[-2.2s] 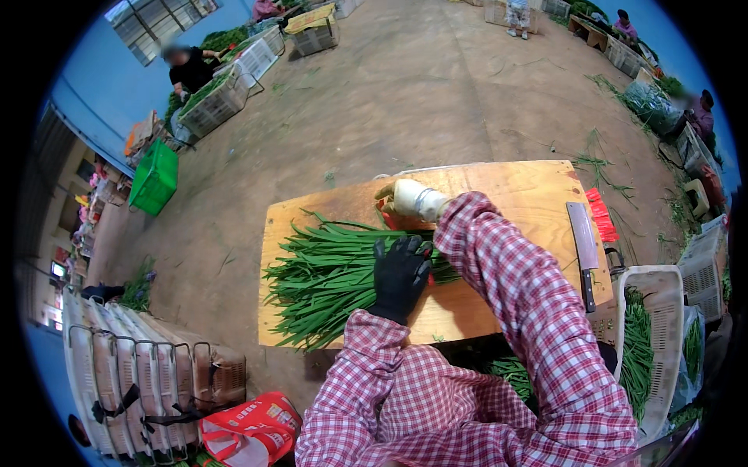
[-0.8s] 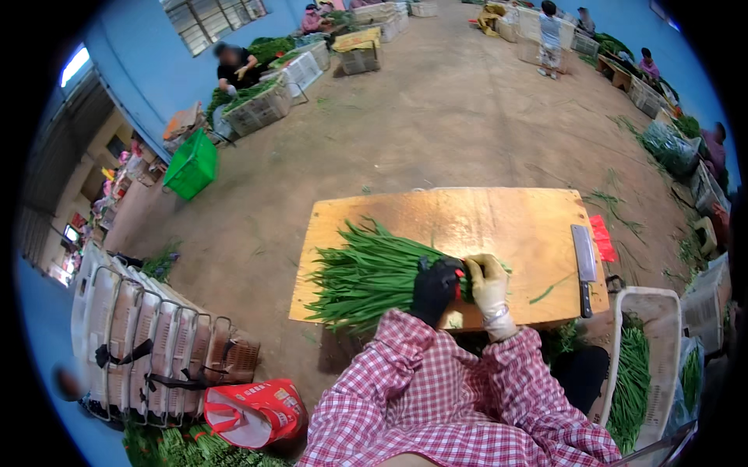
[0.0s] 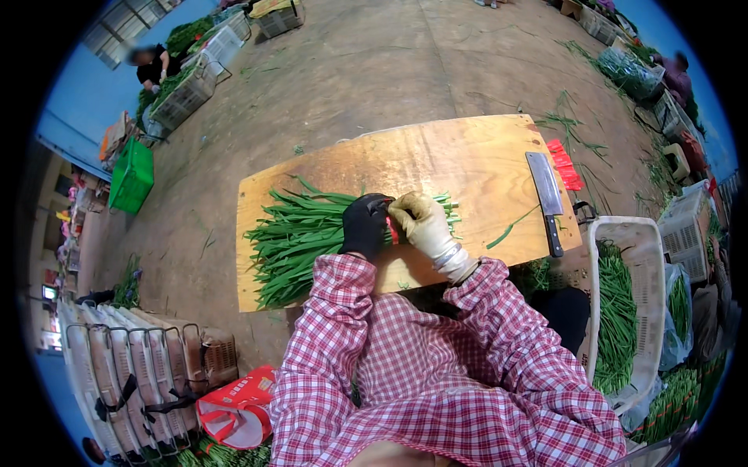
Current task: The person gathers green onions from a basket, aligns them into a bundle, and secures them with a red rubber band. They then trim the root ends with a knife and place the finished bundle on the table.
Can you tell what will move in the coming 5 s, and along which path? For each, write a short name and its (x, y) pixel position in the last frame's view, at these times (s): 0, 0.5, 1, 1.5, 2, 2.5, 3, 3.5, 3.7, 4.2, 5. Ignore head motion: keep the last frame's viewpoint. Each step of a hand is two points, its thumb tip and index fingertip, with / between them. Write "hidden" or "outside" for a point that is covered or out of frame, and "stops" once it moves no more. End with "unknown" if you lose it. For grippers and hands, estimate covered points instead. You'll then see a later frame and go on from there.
bundle of green onions: (333, 236) (335, 232) (335, 235) (333, 236) (351, 237) (352, 234) (352, 236) (351, 235) stops
red rubber band: (392, 228) (388, 210) (384, 197) (395, 233) (413, 240) stops
left hand: (382, 208)/(386, 201) (383, 198)/(384, 193) (385, 219)/(388, 204) (389, 215)/(390, 208) (411, 222)/(413, 216) (406, 220)/(409, 212) (410, 221)/(409, 215) (411, 217)/(409, 213) (407, 216)/(406, 213) (403, 214)/(400, 212) (408, 215)/(398, 210)
right hand: (389, 216)/(392, 216) (395, 228)/(391, 220) (389, 218)/(396, 214) (412, 249)/(401, 188) (436, 249)/(436, 209) (408, 195)/(411, 191) (406, 203)/(408, 204) (408, 203)/(420, 204) (414, 204)/(424, 205) (417, 222)/(421, 218) (410, 203)/(420, 204)

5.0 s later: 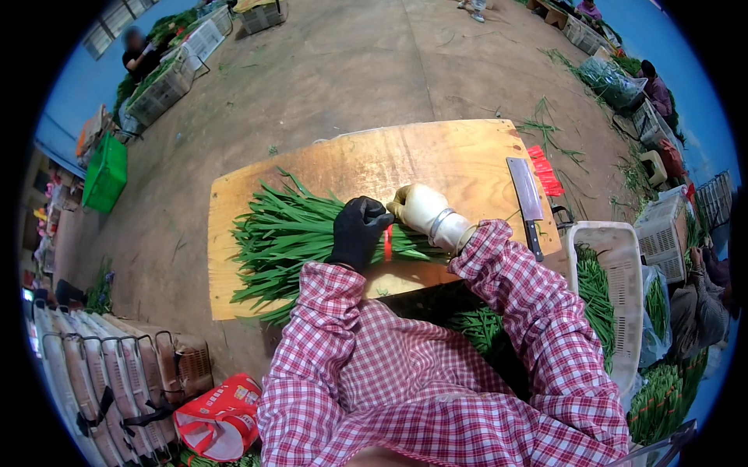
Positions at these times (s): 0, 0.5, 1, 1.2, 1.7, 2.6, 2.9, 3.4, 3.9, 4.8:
bundle of green onions: (323, 242) (323, 240) (322, 241) (322, 240) (327, 237) (328, 236) (332, 235) (345, 241) (341, 240) (329, 242)
black-handled cleaver: (526, 200) (526, 200) (526, 200) (526, 200) (526, 200) (526, 200) (526, 200) (521, 202) (520, 203) (457, 246)
left hand: (388, 219)/(377, 213) (390, 230)/(385, 217) (388, 224)/(383, 221) (384, 218)/(375, 221) (384, 218)/(385, 203) (382, 214)/(384, 211) (381, 217)/(377, 207) (418, 262)/(429, 207) (420, 246)/(425, 199) (426, 241)/(425, 213)
right hand: (389, 206)/(399, 207) (400, 216)/(403, 214) (394, 208)/(400, 205) (398, 207)/(400, 207) (382, 243)/(385, 237) (449, 249)/(450, 242) (509, 287)/(510, 280) (518, 238)/(526, 226) (522, 255)/(520, 244) (457, 291)/(463, 285)

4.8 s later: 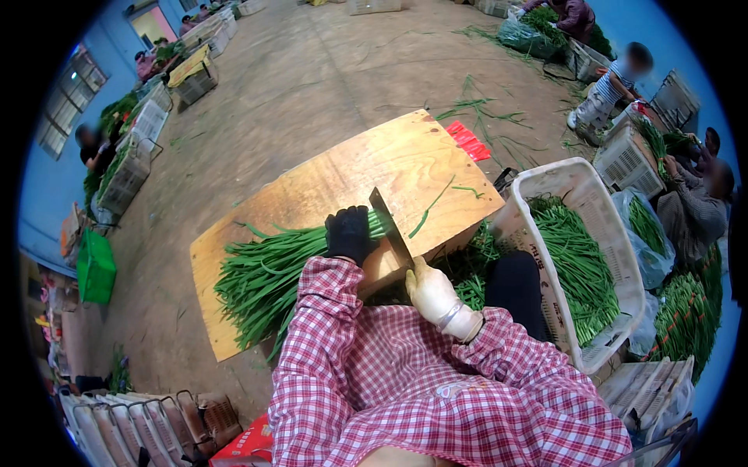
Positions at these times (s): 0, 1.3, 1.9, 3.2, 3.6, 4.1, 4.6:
bundle of green onions: (292, 266) (288, 266) (292, 260) (343, 277) (362, 277) (368, 347) (384, 335)
red rubber band: hidden hidden hidden hidden hidden (361, 338) (388, 336)
black-handled cleaver: (394, 233) (384, 237) (424, 169) (416, 192) stops
left hand: (374, 240)/(365, 217) (374, 237)/(359, 217) (366, 238)/(361, 216) (394, 275)/(381, 242) (407, 288)/(388, 244) (394, 316)/(352, 237) (402, 312)/(367, 258)
right hand: (410, 274)/(416, 267) (399, 270)/(402, 267) (441, 189)/(435, 172) (414, 218)/(411, 226) (405, 303)/(378, 244) (374, 347)/(358, 333) (402, 303)/(380, 289)

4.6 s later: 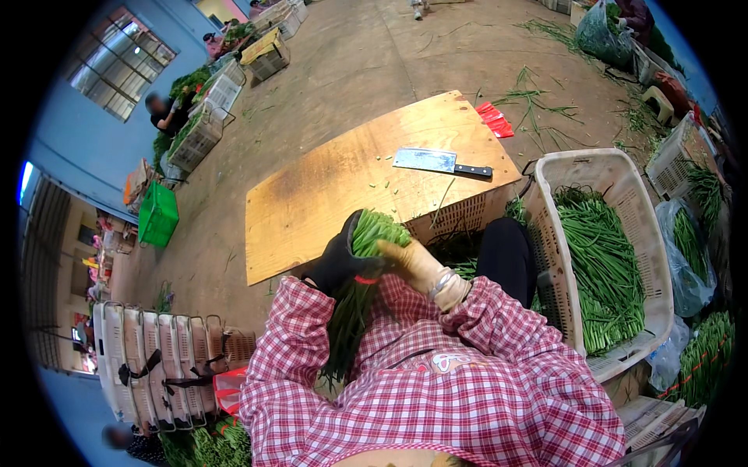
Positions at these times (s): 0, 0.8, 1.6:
bundle of green onions: (362, 278) (354, 280) (339, 301)
red rubber band: (366, 279) (361, 281) (343, 298)
left hand: (382, 260)/(365, 211) (376, 263)/(355, 219) (348, 277)/(330, 237)
right hand: (376, 248)/(369, 238) (399, 253)/(383, 243) (462, 275)/(470, 262)

